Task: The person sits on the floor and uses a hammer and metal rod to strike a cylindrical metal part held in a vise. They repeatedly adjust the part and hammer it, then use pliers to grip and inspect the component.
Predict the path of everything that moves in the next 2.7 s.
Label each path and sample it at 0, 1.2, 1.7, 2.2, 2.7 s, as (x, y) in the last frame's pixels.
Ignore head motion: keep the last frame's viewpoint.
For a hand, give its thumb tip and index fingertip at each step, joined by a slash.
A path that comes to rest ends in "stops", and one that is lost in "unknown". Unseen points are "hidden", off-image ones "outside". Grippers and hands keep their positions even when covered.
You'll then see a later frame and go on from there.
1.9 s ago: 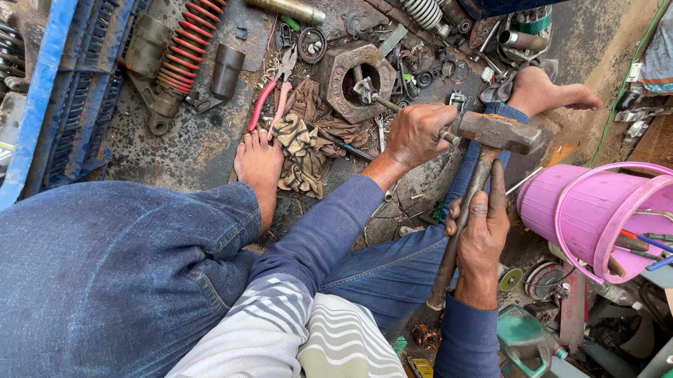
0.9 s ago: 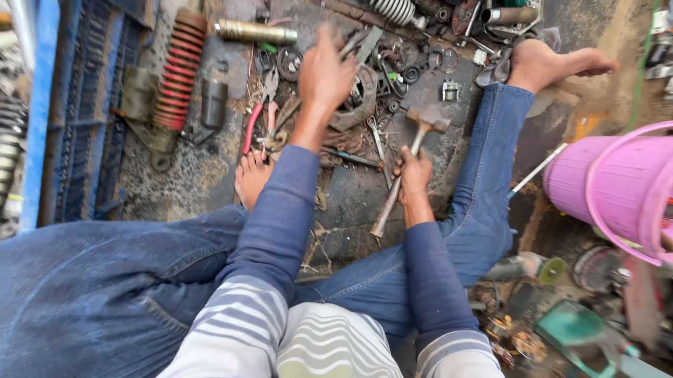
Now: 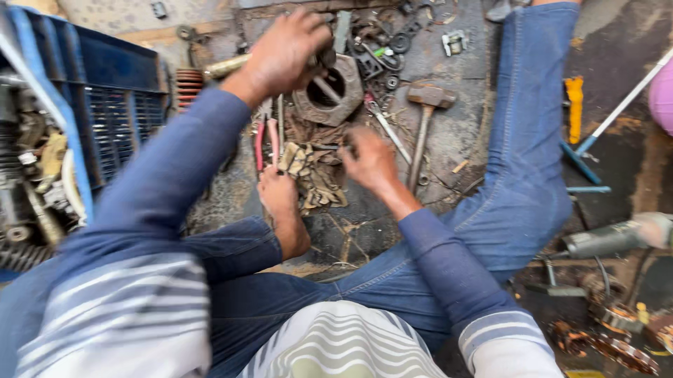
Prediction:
red-handled pliers: (266, 134) (310, 123) (322, 183) (336, 187) (384, 180)
small metal eyelet fitting: (321, 60) (208, 59) (260, 118) (272, 137) hidden
left hand: (318, 72)/(320, 48) (186, 55)/(201, 53) (262, 135)/(257, 120) (280, 172)/(277, 107) outside/(67, 25)
right hand: (341, 151)/(347, 134) (321, 152)/(323, 143) (341, 220)/(328, 176) (334, 221)/(337, 187) (381, 196)/(376, 180)

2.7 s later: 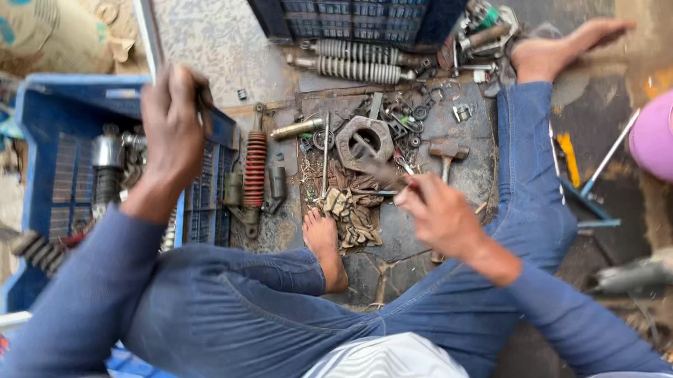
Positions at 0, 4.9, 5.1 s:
red-handled pliers: (400, 181) (380, 218) (380, 218)
left hand: (190, 60)/(213, 85) (309, 156)/(305, 156) (294, 144)/(294, 142)
right hand: (401, 201)/(395, 185) (579, 331)/(573, 311) (640, 231)/(665, 217)

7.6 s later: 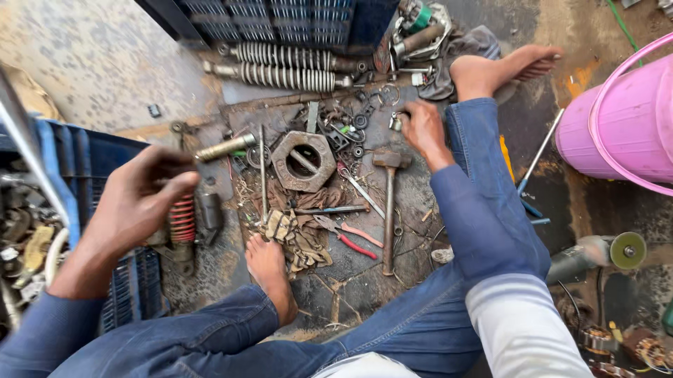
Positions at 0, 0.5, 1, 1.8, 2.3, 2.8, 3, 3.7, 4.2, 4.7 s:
small shiny metal bracket: (396, 122) (396, 122) (397, 97) (569, 210) (527, 317) (507, 300) hidden hidden hidden hidden
left hand: (192, 177)/(188, 162) (270, 263)/(270, 209) (237, 243)/(244, 190) (270, 205)/(265, 177) unknown
right hand: (398, 114)/(399, 109) (400, 88)/(407, 76) (393, 107)/(388, 112) (558, 204)/(567, 203) (523, 320)/(525, 312) (517, 305)/(521, 306) (512, 289)/(525, 300) (484, 124)/(487, 115) (399, 172)/(401, 162) (400, 182)/(406, 168)

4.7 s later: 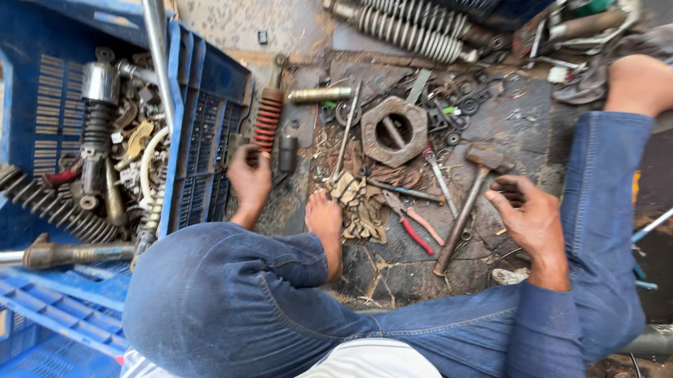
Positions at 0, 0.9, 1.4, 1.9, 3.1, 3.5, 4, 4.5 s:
dark labelled cylinder with forked bracket: (287, 155) (321, 100) (481, 37) (444, 99) (419, 95) (424, 176) (431, 179) (395, 132)
left hand: (266, 152)/(259, 150) (325, 127)/(324, 79) (399, 67)/outside (422, 106)/(443, 29) (405, 87)/(410, 57) (401, 185)/(409, 145) (404, 190)/(405, 153) (358, 125)/(361, 123)
right hand: (489, 194)/(501, 181) (473, 195)/(486, 179) (458, 188)/(470, 170) (462, 186)/(475, 168) (461, 188)/(477, 172) (446, 208)/(458, 146) (432, 193)/(439, 158) (466, 166)/(485, 134)

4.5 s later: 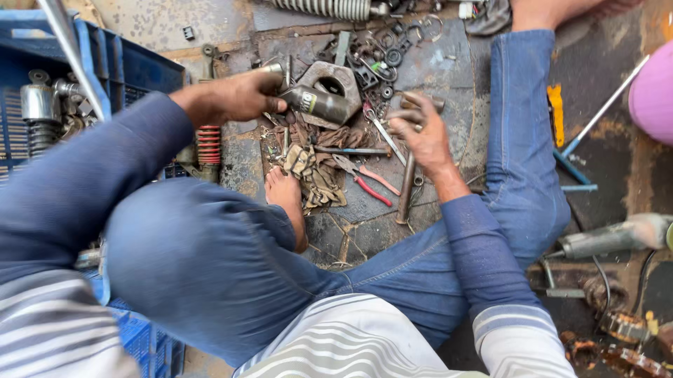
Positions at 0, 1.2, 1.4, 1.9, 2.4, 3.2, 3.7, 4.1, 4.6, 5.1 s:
rusty metal-handled hammer: (413, 149) (372, 129) (327, 102) (319, 105) (319, 104) (406, 127) stops
red-handled pliers: (364, 178) (364, 178) (364, 178) (364, 178) (364, 178) (364, 178) (359, 177) (329, 167) (320, 157) (315, 153)
dark labelled cylinder with forked bracket: (318, 104) (325, 102) (329, 104) (330, 110) (334, 110) (308, 127) (308, 117) (312, 118) (308, 116) (305, 116)
left hand: (285, 105)/(291, 105) (308, 112)/(303, 120) (309, 112)/(303, 119) (317, 114)/(309, 119) (328, 111)/(310, 106) (295, 129)/(293, 136) (296, 121)/(306, 123) (305, 121)/(310, 120) (308, 117)/(310, 120) (306, 115)/(308, 120)
right hand: (393, 126)/(405, 96) (382, 157)/(390, 152) (359, 131)/(365, 135) (352, 132)/(361, 139) (354, 133)/(360, 143) (416, 155)/(427, 154) (378, 196)/(386, 190) (345, 196)/(349, 195) (335, 185)/(335, 179) (325, 179)/(329, 179)

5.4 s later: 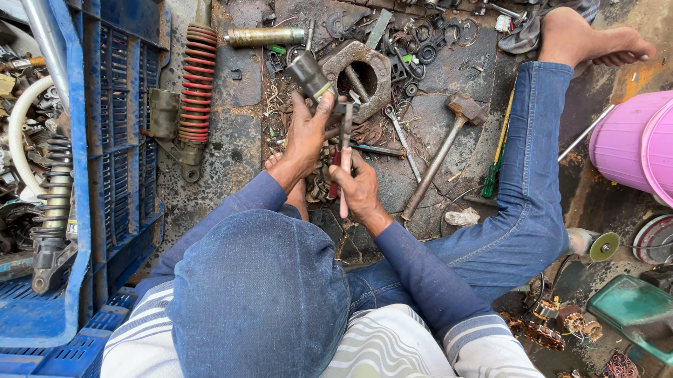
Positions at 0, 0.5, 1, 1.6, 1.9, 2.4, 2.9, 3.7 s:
red-handled pliers: (344, 158) (319, 137) (306, 135) (321, 180) (315, 167) (314, 147) (316, 143) (325, 142)
dark labelled cylinder with forked bracket: (313, 81) (324, 67) (324, 67) (373, 126) (386, 117) (388, 110) stops
left hand: (326, 96)/(319, 91) (326, 184)/(297, 141) (284, 170)/(282, 141) (282, 203)/(322, 168) (301, 208)/(316, 172) (314, 195)/(307, 148) (321, 189)/(316, 145) (329, 189)/(329, 155)
right hand: (334, 170)/(333, 167) (319, 138)/(310, 135) (325, 156)/(327, 153) (391, 112)/(364, 101) (405, 127)/(396, 98) (379, 125)/(405, 110) (375, 125)/(402, 115) (373, 122)/(405, 111)

